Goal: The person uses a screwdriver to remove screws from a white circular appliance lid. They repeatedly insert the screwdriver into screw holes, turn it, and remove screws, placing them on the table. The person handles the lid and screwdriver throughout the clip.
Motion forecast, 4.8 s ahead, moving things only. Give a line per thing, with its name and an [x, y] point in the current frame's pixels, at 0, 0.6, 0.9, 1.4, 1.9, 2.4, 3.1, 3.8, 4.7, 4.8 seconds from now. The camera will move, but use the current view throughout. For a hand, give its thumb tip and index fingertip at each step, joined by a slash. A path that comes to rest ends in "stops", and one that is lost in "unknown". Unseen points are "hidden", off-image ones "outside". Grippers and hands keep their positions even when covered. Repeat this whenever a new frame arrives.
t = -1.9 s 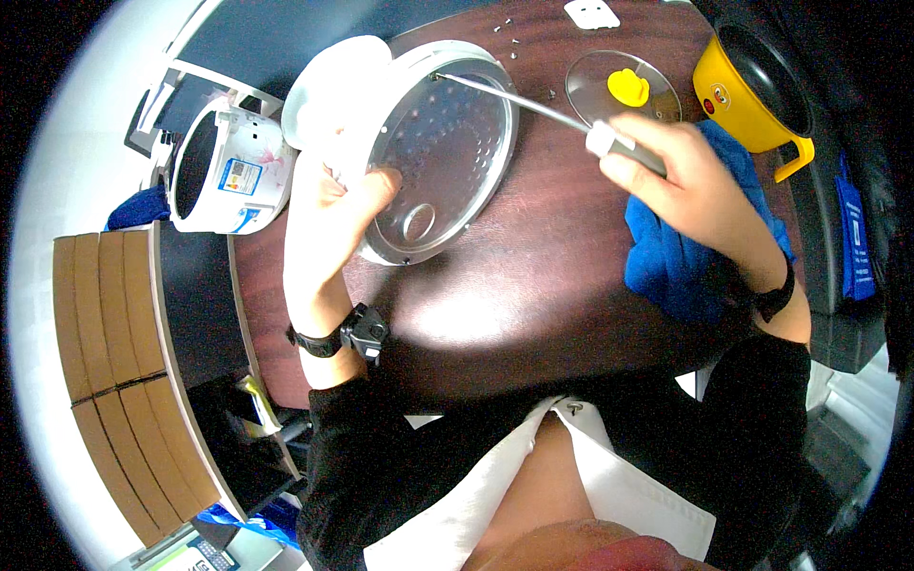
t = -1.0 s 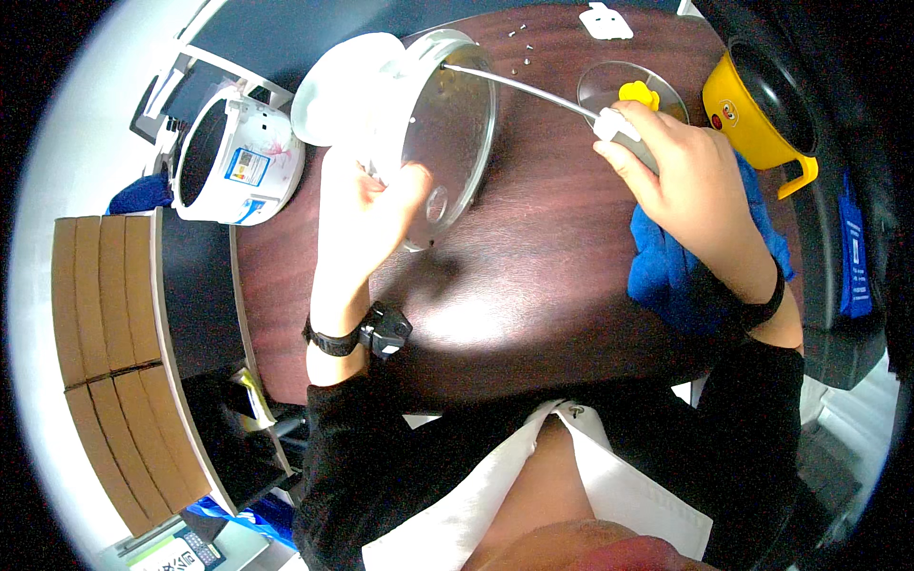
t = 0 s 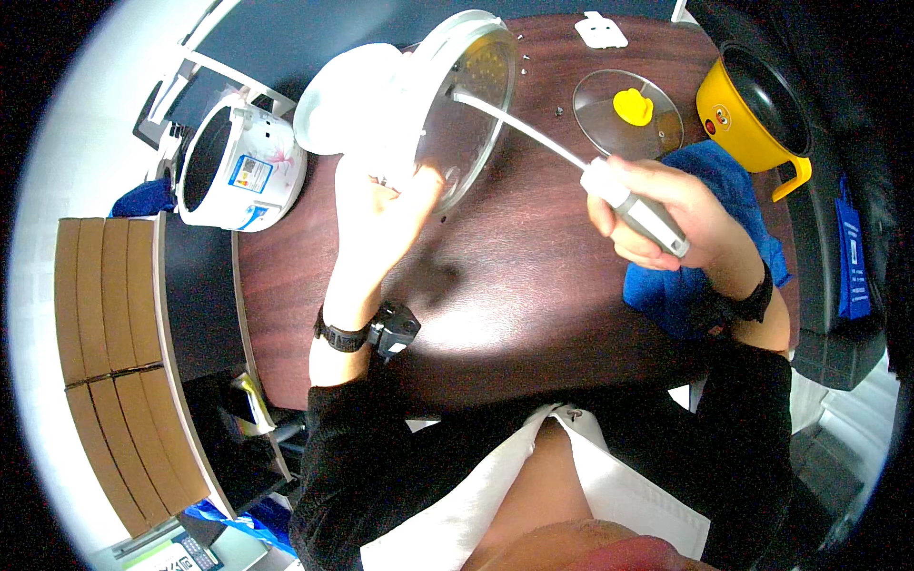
white round cooker lid with metal inner plate: [450, 117] [457, 124] [460, 127] [455, 125] [445, 151] [454, 153] [455, 141] [456, 125] [470, 115] [469, 115]
grey and white handled screwdriver: [590, 170] [602, 155] [597, 156] [595, 168] [610, 127] [606, 131] [612, 138] [605, 164] [618, 168] [621, 170]
small dark screw: [457, 67] [440, 61] [443, 62] [454, 67] [460, 82] [457, 79] [462, 76] [461, 65] [432, 58] [431, 57]
left hand: [424, 166]/[420, 153] [413, 160]/[406, 165] [416, 160]/[409, 167] [424, 171]/[419, 151] [427, 180]/[413, 122] [419, 173]/[412, 124] [428, 178]/[429, 147] [427, 169]/[423, 141] [423, 158]/[410, 160] [420, 157]/[409, 159]
right hand: [613, 154]/[613, 227] [625, 146]/[620, 219] [613, 159]/[612, 214] [604, 178]/[612, 220] [619, 154]/[631, 124] [611, 156]/[620, 135] [613, 165]/[629, 148] [610, 164]/[615, 221] [637, 143]/[645, 236] [640, 143]/[647, 237]

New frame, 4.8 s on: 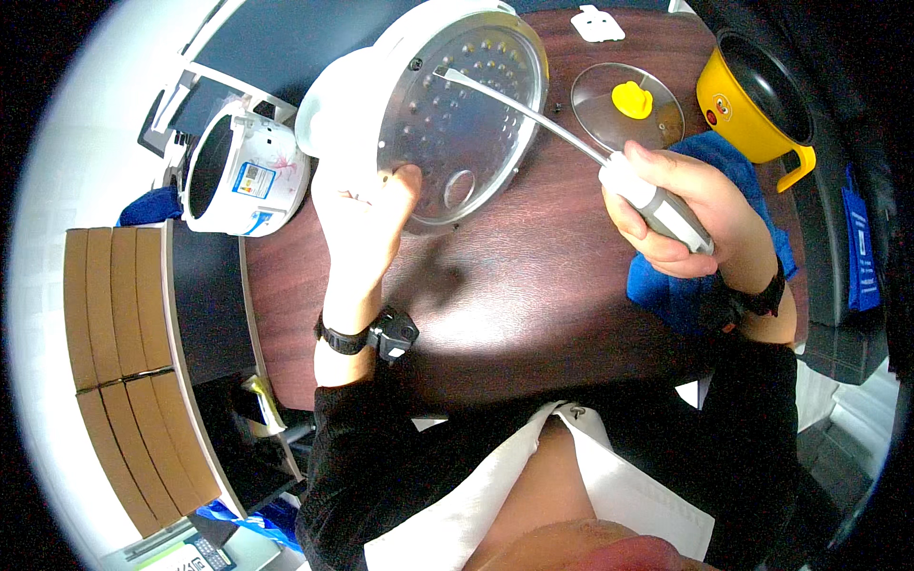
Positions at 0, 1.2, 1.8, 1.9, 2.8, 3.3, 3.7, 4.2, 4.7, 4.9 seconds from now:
white round cooker lid with metal inner plate: [456, 117] [446, 121] [449, 123] [450, 125] [445, 130] [447, 150] [440, 134] [429, 122] [420, 139] [425, 139]
grey and white handled screwdriver: [606, 164] [622, 159] [613, 152] [608, 153] [610, 156] [606, 121] [612, 117] [598, 98] [594, 111] [599, 111]
small dark screw: [416, 63] [448, 85] [431, 68] [436, 68] [454, 78] [453, 83] [452, 75] [420, 68] [425, 75] [428, 74]
left hand: [410, 161]/[399, 163] [412, 189]/[395, 199] [411, 167]/[404, 166] [416, 166]/[409, 166] [422, 180]/[412, 147] [430, 175]/[420, 126] [421, 175]/[416, 135] [404, 175]/[392, 139] [406, 176]/[399, 136] [410, 174]/[402, 130]
right hand: [624, 136]/[635, 230] [629, 162]/[644, 207] [614, 172]/[641, 196] [607, 174]/[637, 195] [609, 183]/[638, 187] [625, 146]/[630, 118] [639, 123]/[635, 135] [656, 96]/[619, 93] [639, 144]/[648, 98] [654, 128]/[643, 105]

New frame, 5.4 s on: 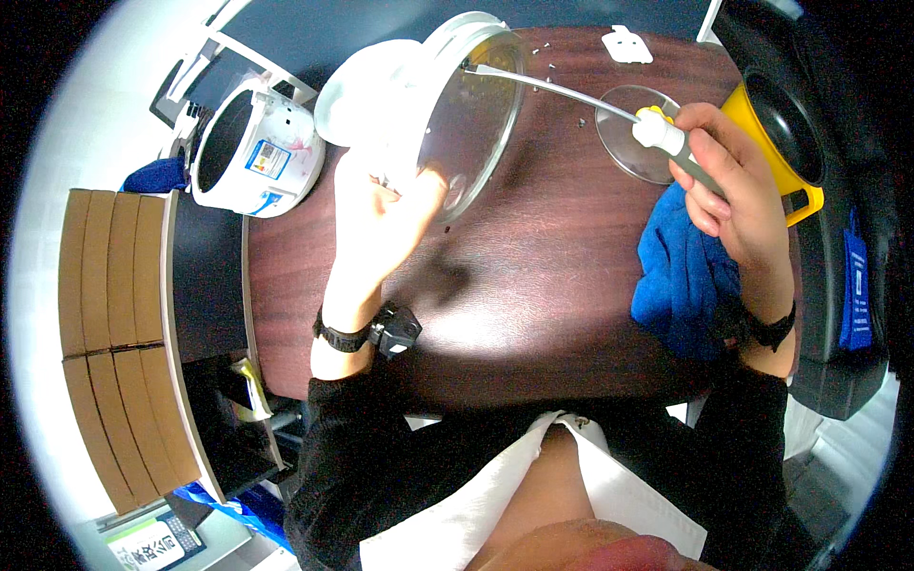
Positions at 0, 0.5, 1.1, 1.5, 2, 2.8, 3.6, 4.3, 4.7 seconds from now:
grey and white handled screwdriver: [637, 121] [637, 125] [644, 125] [643, 131] [630, 139] [621, 112] [626, 105] [629, 90] [616, 115]
left hand: [434, 171]/[430, 137] [435, 156]/[429, 146] [435, 158]/[425, 154] [438, 160]/[431, 154] [443, 165]/[436, 137] [451, 138]/[438, 134] [451, 144]/[437, 111] stops
right hand: [694, 133]/[672, 126] [689, 145]/[675, 129] [696, 154]/[685, 132] [688, 165]/[692, 140] [670, 182]/[685, 149] [689, 125]/[664, 119] [711, 121]/[689, 95] [735, 123]/[704, 87] [719, 120]/[690, 100]

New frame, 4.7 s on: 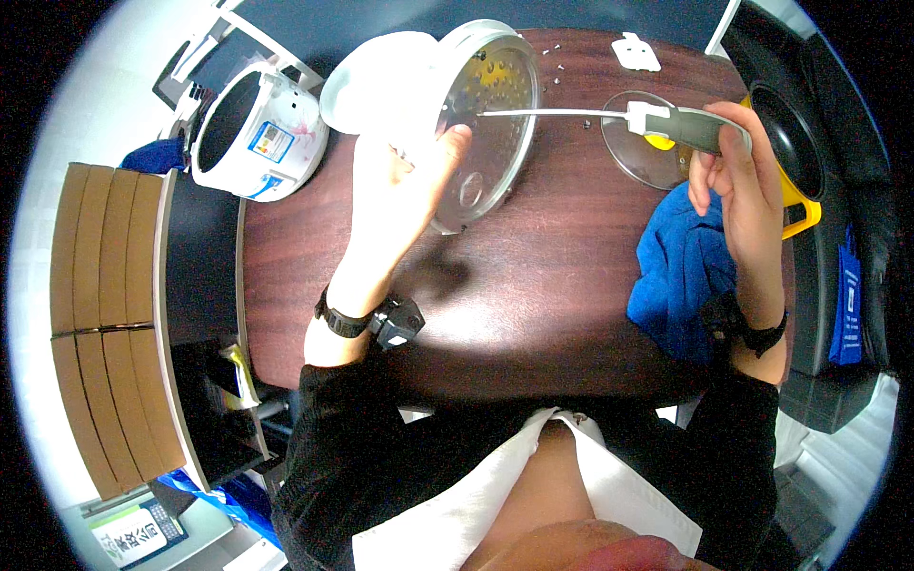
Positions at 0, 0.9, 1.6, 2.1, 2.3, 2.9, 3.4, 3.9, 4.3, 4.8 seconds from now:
white round cooker lid with metal inner plate: [476, 126] [475, 118] [463, 111] [474, 122] [471, 120] [467, 113] [462, 109] [458, 106] [461, 116] [458, 119]
grey and white handled screwdriver: [628, 116] [648, 92] [640, 90] [630, 102] [652, 90] [642, 93] [633, 95] [614, 119] [608, 139] [613, 153]
small dark screw: [483, 56] [481, 52] [472, 48] [484, 57] [472, 50] [481, 52] [475, 48] [467, 42] [481, 52] [491, 59]
left hand: [467, 130]/[455, 104] [467, 130]/[453, 100] [457, 133]/[440, 93] [466, 138]/[456, 98] [457, 134]/[447, 99] [467, 137]/[447, 85] [473, 137]/[440, 75] [449, 132]/[423, 72] [450, 128]/[437, 80] [452, 143]/[440, 80]
right hand: [729, 127]/[701, 107] [751, 126]/[716, 132] [753, 133]/[708, 112] [736, 128]/[701, 108] [755, 123]/[715, 113] [740, 123]/[706, 151] [731, 127]/[691, 147] [685, 153]/[676, 197] [672, 182]/[661, 224] [657, 206]/[650, 223]

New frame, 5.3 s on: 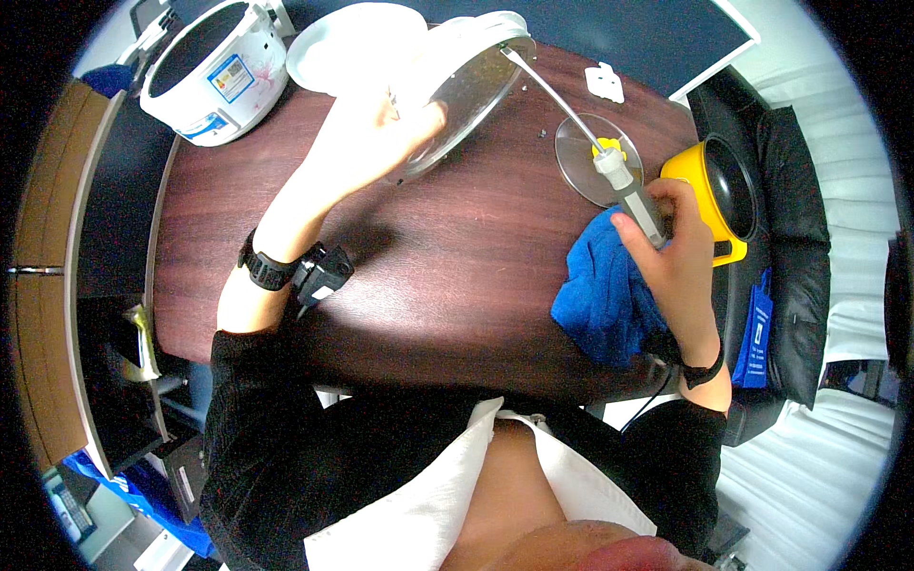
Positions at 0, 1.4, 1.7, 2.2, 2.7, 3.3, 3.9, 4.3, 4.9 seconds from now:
white round cooker lid with metal inner plate: [451, 96] [453, 96] [451, 95] [460, 101] [459, 106] [453, 108] [456, 115] [459, 117] [439, 103]
grey and white handled screwdriver: [603, 153] [605, 121] [602, 120] [589, 147] [606, 153] [517, 241] [522, 246] stops
left hand: [440, 114]/[441, 53] [444, 107]/[437, 54] [446, 97]/[443, 59] [450, 110]/[438, 58] [466, 101]/[456, 70] [463, 107]/[450, 60] [476, 114]/[472, 53] [491, 124]/[479, 54] [457, 95]/[437, 35]
right hand: [616, 218]/[648, 190] [680, 177]/[653, 155] [664, 172]/[646, 157] [631, 184]/[598, 204] [624, 197]/[614, 200] [548, 259]/[557, 242] [509, 63]/[516, 62] [514, 68]/[523, 59] [554, 146]/[558, 148]

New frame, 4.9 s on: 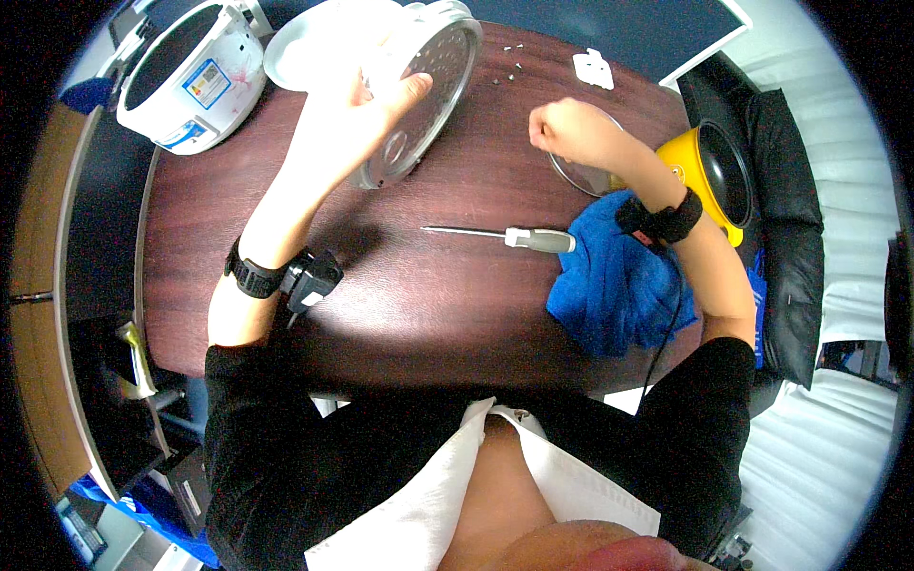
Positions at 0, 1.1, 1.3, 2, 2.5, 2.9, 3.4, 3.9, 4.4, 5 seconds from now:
white round cooker lid with metal inner plate: [414, 94] [398, 100] [388, 100] [407, 102] [402, 97] [379, 100] [378, 109] [385, 81] [387, 117] [363, 126]
grey and white handled screwdriver: [507, 237] [515, 225] [541, 140] [481, 2] [541, 31] [519, 64] [544, 96] [557, 83] [542, 113] [531, 121]
left hand: [431, 85]/[409, 26] [420, 63]/[404, 5] [405, 68]/[392, 5] [408, 92]/[406, 38] [400, 71]/[395, 60] [383, 65]/[376, 59] [366, 79]/[359, 80] [377, 57]/[370, 44] [371, 113]/[374, 73] [351, 88]/[361, 44]
right hand: [537, 134]/[542, 135] [565, 243]/[564, 221] [597, 175]/[596, 153] [484, 57]/[476, 31] [544, 86]/[548, 80] [550, 104]/[540, 120] [551, 142]/[561, 143] [554, 123]/[566, 154] [549, 160]/[554, 176] [538, 166]/[544, 179]

